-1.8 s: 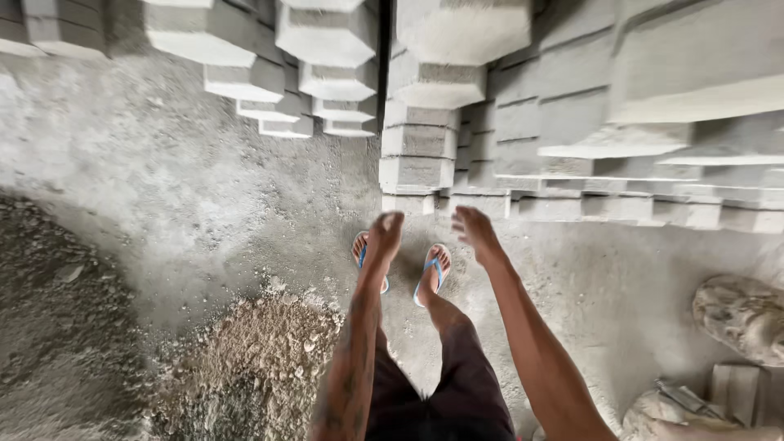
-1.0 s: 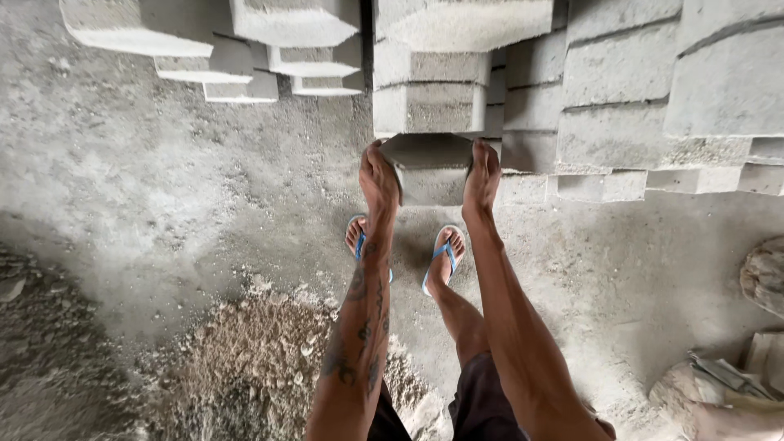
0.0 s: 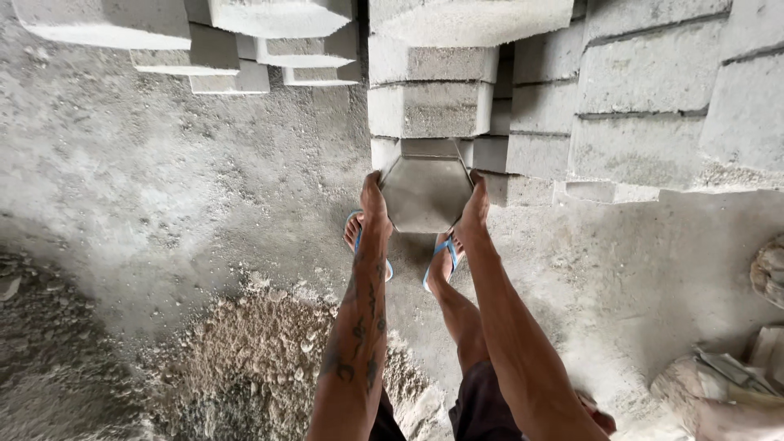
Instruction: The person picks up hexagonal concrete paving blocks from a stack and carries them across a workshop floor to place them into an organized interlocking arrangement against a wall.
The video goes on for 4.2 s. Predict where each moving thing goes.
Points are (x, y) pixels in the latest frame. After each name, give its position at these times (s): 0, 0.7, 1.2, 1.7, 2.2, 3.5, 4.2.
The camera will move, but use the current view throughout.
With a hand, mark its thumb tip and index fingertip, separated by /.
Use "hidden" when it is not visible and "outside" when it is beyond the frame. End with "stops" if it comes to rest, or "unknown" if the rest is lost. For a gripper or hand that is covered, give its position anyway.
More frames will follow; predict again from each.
gray hexagonal concrete paving block: (426, 194) (416, 210) (416, 200) (414, 198) (414, 198) hidden hidden
gray hexagonal concrete paving block: (430, 109) (430, 109) (430, 109) (430, 109) (426, 108) (415, 202) (435, 352)
left hand: (379, 178)/(388, 173) (372, 202)/(366, 211) (372, 193)/(382, 182) (378, 196)/(374, 205) (367, 101)/(381, 123) (375, 198)/(368, 182) (378, 270)/(350, 241)
right hand: (473, 177)/(467, 173) (448, 196)/(439, 198) (446, 178)/(443, 176) (450, 185)/(459, 190) (500, 92)/(502, 91) (468, 185)/(457, 180) (484, 312)/(475, 298)

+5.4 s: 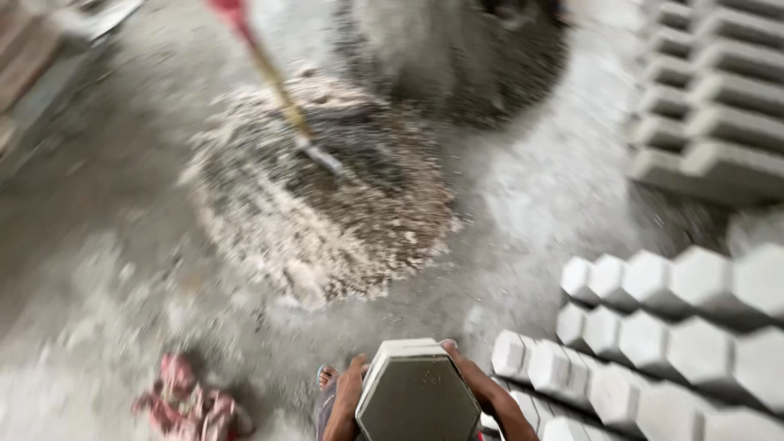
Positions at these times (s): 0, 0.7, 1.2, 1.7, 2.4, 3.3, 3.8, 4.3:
gray hexagonal concrete paving block: (416, 396) (206, 397) (88, 283) outside outside outside outside outside
left hand: (360, 356)/(375, 370) (79, 398)/(128, 404) outside/(31, 292) outside outside outside outside outside
right hand: (443, 337)/(433, 353) (150, 332)/(184, 341) outside/(39, 216) outside outside outside outside outside

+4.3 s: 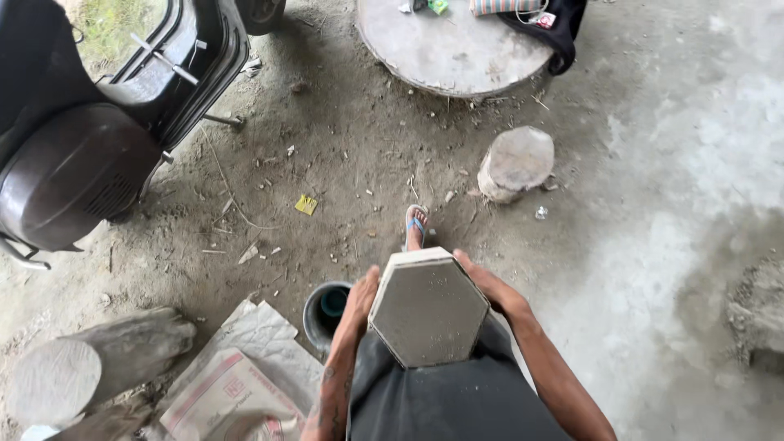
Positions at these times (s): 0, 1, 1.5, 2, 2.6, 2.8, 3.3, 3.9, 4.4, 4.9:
gray hexagonal concrete paving block: (428, 311) outside outside outside outside outside outside outside outside outside
left hand: (378, 264)/(387, 282) outside outside outside outside outside outside outside outside outside
right hand: (441, 234)/(447, 248) outside outside outside outside outside outside outside outside outside

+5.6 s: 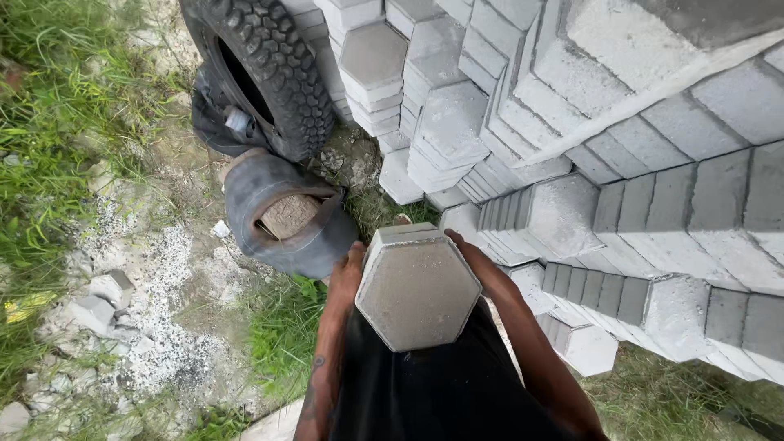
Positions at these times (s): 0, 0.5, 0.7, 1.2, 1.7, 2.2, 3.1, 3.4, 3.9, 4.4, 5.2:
gray hexagonal concrete paving block: (446, 100) (446, 100) (446, 100) (446, 100) (446, 100) (446, 100) (446, 100) (446, 100) (446, 100) (446, 100) (430, 102)
gray hexagonal concrete paving block: (418, 292) (430, 200) (425, 185) (432, 185) (444, 149) (436, 83) (374, 71) (371, 53) (383, 66) (372, 40) (372, 40)
left hand: (366, 239)/(367, 254) (394, 144)/(395, 150) (402, 121)/(408, 128) (419, 122)/(419, 117) (432, 47)/(427, 75) (419, 39)/(423, 53) (358, 41)/(336, 61) (357, 25)/(353, 42) (375, 49)/(368, 57) (364, 52)/(370, 98) (414, 91)/(398, 108)
right hand: (447, 236)/(443, 230) (478, 174)/(468, 183) (477, 182)/(466, 188) (452, 213)/(444, 213) (475, 212)/(466, 206) (481, 89)/(477, 124) (389, 65)/(393, 99) (386, 33)/(385, 77) (402, 51)/(399, 87) (373, 62)/(377, 85) (413, 149)/(416, 159)

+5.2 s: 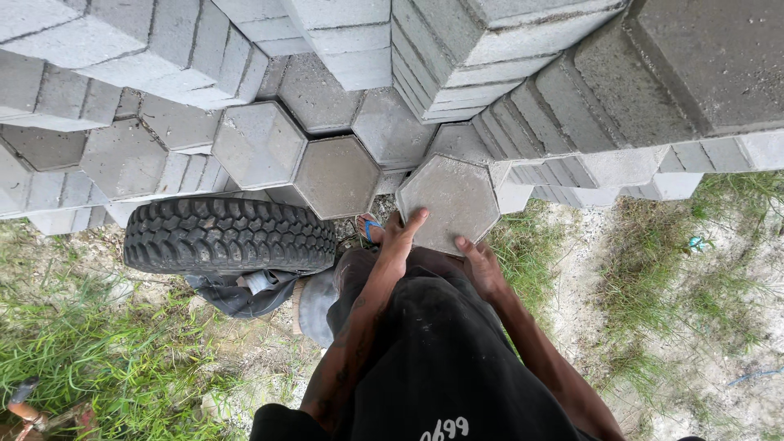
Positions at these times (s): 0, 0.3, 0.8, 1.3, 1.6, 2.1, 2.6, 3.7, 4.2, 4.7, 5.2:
gray hexagonal concrete paving block: (448, 203) (386, 184) (373, 128) (364, 118) (369, 121) (379, 117) hidden hidden hidden hidden hidden
left hand: (427, 207)/(412, 216) (373, 193)/(369, 207) (354, 136)/(351, 155) (345, 126)/(318, 130) (345, 129)/(321, 131) (418, 179)/(425, 171) (645, 221)/(646, 232) outside outside outside outside
right hand: (460, 237)/(458, 231) (411, 207)/(411, 203) (390, 146)/(397, 156) (385, 127)/(410, 170) (398, 137)/(418, 162) (439, 215)/(432, 227) (602, 222)/(577, 225) outside outside outside outside

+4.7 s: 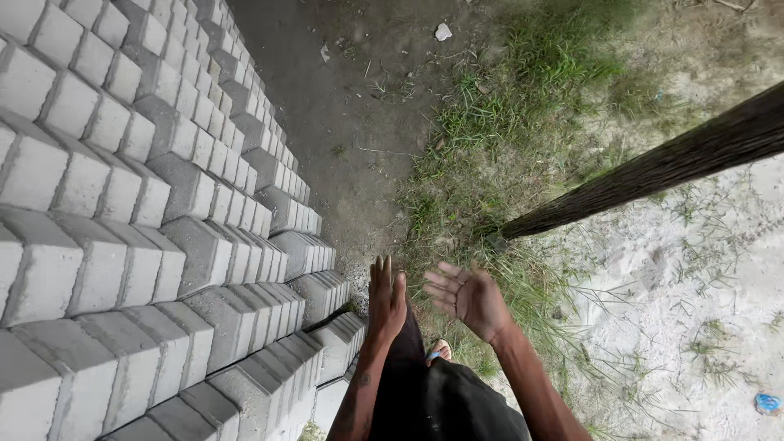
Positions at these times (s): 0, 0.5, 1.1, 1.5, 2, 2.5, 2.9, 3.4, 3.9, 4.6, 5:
left hand: (403, 275)/(390, 255) (394, 56)/(395, 32) outside outside outside outside outside outside outside outside outside
right hand: (472, 261)/(437, 264) (386, 70)/(370, 75) outside outside outside outside outside outside outside outside outside

